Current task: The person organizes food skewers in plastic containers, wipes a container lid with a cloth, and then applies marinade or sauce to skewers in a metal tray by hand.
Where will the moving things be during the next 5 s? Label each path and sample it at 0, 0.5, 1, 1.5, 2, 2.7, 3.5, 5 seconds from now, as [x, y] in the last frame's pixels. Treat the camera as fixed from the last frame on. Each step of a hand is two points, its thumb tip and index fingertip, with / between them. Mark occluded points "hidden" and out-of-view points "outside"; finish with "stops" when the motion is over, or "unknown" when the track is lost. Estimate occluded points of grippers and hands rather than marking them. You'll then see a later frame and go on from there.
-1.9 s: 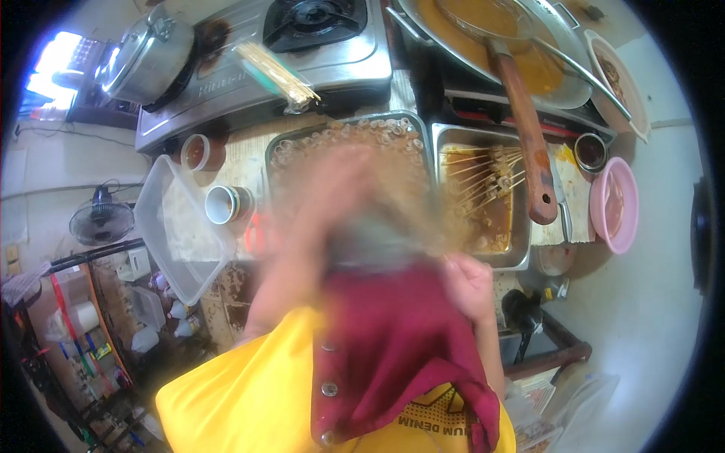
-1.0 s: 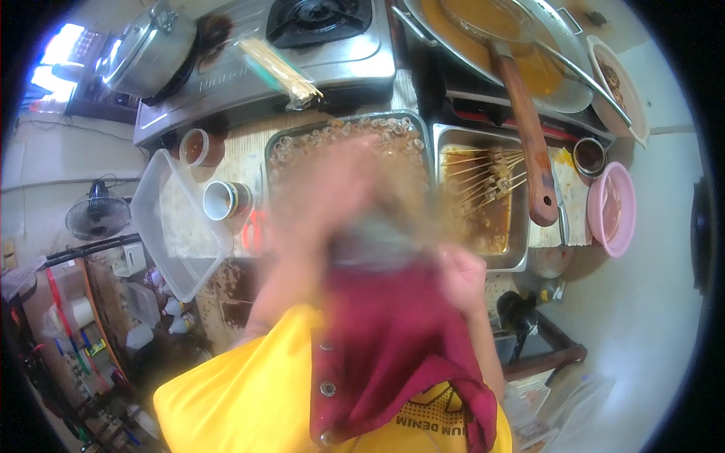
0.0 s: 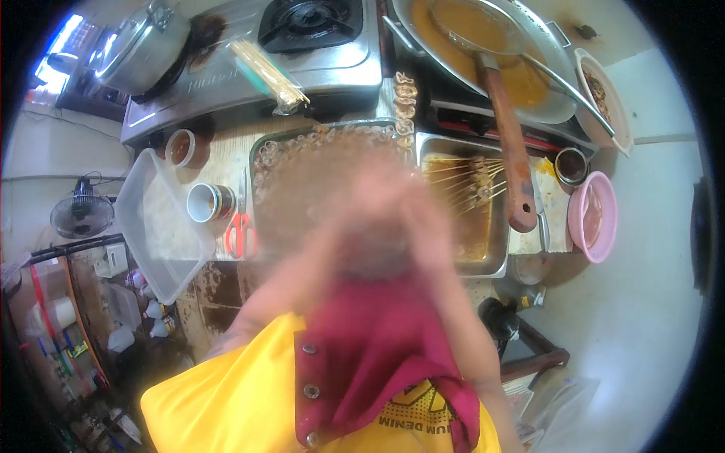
bamboo skewer full of meat rings: [404, 125] [409, 129] [410, 131] [396, 132] [388, 135] [383, 147] [375, 155] [364, 166]
left hand: [409, 182]/[410, 175] [412, 190]/[413, 191] [413, 189]/[419, 190] [398, 171]/[400, 174] [395, 167]/[397, 166] [376, 159]/[380, 158] [368, 157]/[372, 156] [354, 139]/[355, 141]
right hand: [402, 206]/[397, 203] [401, 209]/[396, 212] [407, 207]/[401, 211] [400, 210]/[395, 212] [395, 212]/[392, 216] [393, 217]/[390, 216] [392, 221]/[389, 222] [387, 226]/[389, 230]

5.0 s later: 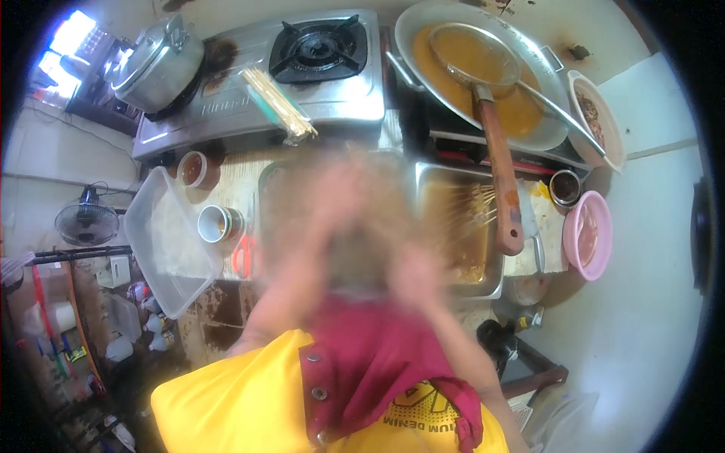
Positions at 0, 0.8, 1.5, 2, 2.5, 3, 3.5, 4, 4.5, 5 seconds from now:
bamboo skewer full of meat rings: [368, 195] [368, 197] [370, 202] [374, 204] [492, 260] [486, 263] [447, 261] [425, 241] stops
left hand: [359, 169]/[360, 171] [348, 164]/[353, 165] [341, 155]/[347, 155] [352, 156]/[359, 154] [433, 223]/[435, 216] [429, 239]/[435, 235] [433, 208]/[435, 202] [404, 184]/[405, 180] [407, 186]/[409, 186] [413, 192]/[413, 187]
right hand: [388, 251]/[390, 255] [388, 253]/[389, 256] [389, 255]/[390, 258] [403, 252]/[402, 253] [481, 303]/[476, 300] [477, 305]/[472, 302] [459, 309]/[455, 307] [446, 294]/[441, 294] stops

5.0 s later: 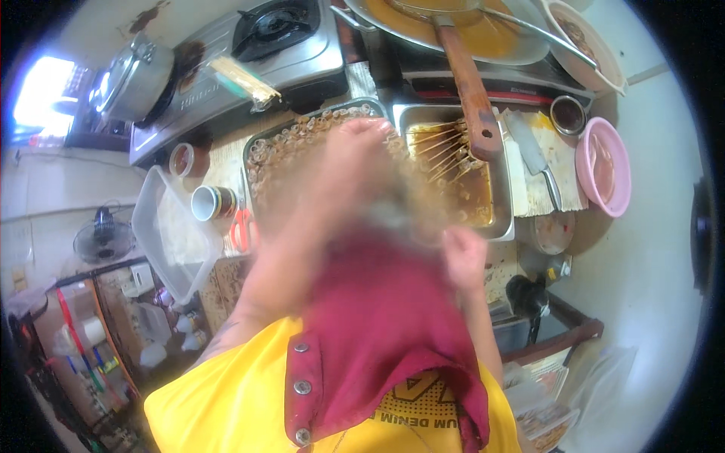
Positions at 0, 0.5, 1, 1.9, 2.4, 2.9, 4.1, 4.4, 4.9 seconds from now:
bamboo skewer full of meat rings: [416, 181] [393, 166] [342, 182] [165, 238] stops
bamboo skewer, partly threaded: hidden hidden hidden hidden hidden hidden [487, 187] [451, 185] [371, 133]
left hand: [384, 129]/[384, 125] [354, 130]/[362, 123] [304, 161]/[310, 158] [174, 322]/[173, 314] [157, 308]/[157, 298] [231, 229]/[231, 213] [314, 190]/[314, 178] [343, 185]/[345, 178] [381, 155]/[391, 158]
right hand: [443, 230]/[441, 232] [418, 236]/[412, 240] [372, 251]/[370, 255] [181, 250]/[187, 248] [178, 269]/[185, 265] [333, 203]/[342, 195] [530, 195]/[524, 189] [473, 235]/[470, 227] [386, 181]/[378, 179]

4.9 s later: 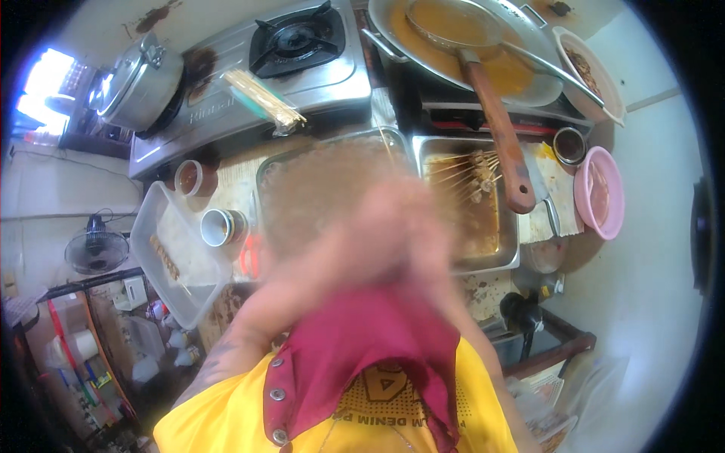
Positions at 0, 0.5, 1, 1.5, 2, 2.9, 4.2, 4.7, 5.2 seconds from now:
bamboo skewer, partly threaded: [397, 168] [397, 165] [435, 197] [422, 216] [386, 222] [377, 186] [490, 226] [403, 214] [392, 213]
left hand: [405, 190]/[414, 192] [404, 194]/[407, 182] [388, 225]/[387, 219] [376, 209]/[376, 199] [332, 169]/[336, 165] [370, 186]/[371, 180] [447, 213]/[448, 210] [354, 158]/[355, 153] [349, 164]/[348, 158]
right hand: [412, 217]/[403, 214] [415, 209]/[407, 210] [447, 236]/[439, 239] [434, 256]/[429, 255] [419, 262]/[413, 261] [407, 234]/[403, 234] [481, 265]/[473, 261] [428, 264]/[422, 261] [421, 261]/[414, 260]

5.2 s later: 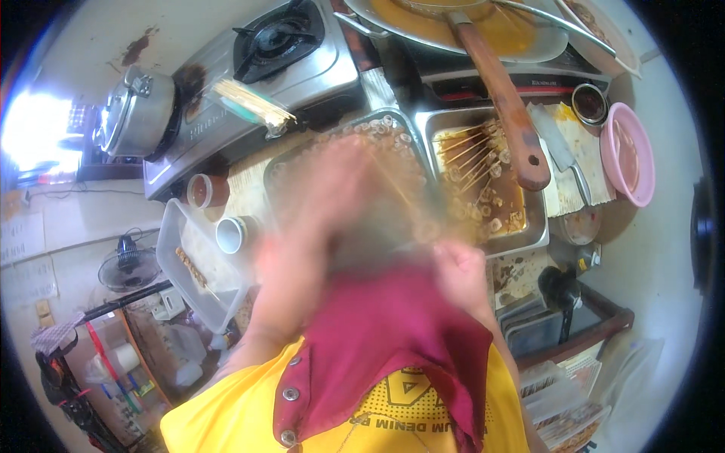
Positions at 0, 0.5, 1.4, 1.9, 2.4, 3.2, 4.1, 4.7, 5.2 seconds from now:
bamboo skewer, partly threaded: [402, 199] [401, 199] [381, 164] [424, 167] [422, 171] [400, 198] [392, 195] stops
left hand: [353, 153]/[351, 146] [357, 152]/[356, 148] [376, 171]/[374, 165] [352, 166]/[349, 159] [360, 189]/[357, 180] [337, 176]/[338, 167] [347, 160]/[346, 151] [343, 149]/[342, 145] [358, 164]/[355, 155]
right hand: [436, 249]/[430, 248] [430, 239]/[426, 239] [414, 216]/[411, 218] [443, 212]/[437, 211] [444, 221]/[436, 221] [430, 239]/[426, 241] [425, 235]/[421, 235] [429, 234]/[426, 236] [421, 235]/[417, 234]

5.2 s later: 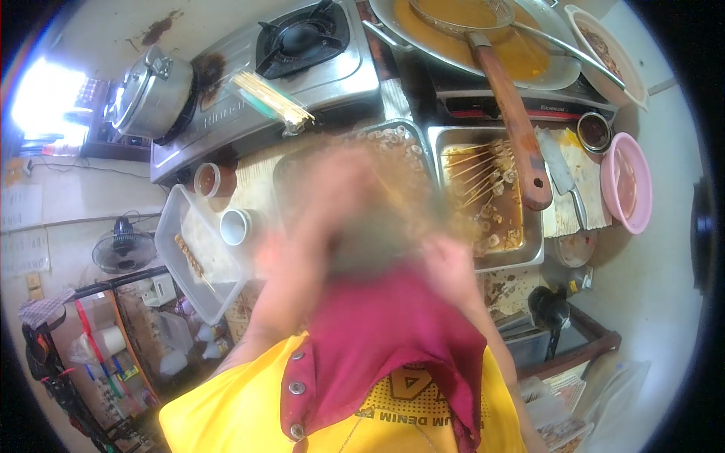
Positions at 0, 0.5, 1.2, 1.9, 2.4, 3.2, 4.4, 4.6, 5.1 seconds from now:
bamboo skewer, partly threaded: [399, 204] [399, 182] [521, 222] [455, 217] [423, 204] [416, 200] [447, 187] stops
left hand: [368, 170]/[366, 161] [382, 175]/[382, 169] [455, 211]/[461, 212] [415, 158]/[419, 152] [380, 147]/[382, 144] [378, 145]/[382, 143] [384, 175]/[380, 165] [377, 197]/[373, 186] [383, 199]/[380, 188]
right hand: [424, 243]/[420, 243] [426, 233]/[420, 232] [514, 275]/[508, 270] [472, 266]/[466, 262] [450, 256]/[446, 254] [438, 245]/[433, 241] [458, 234]/[451, 233] [462, 238]/[455, 236] [460, 240]/[454, 237]

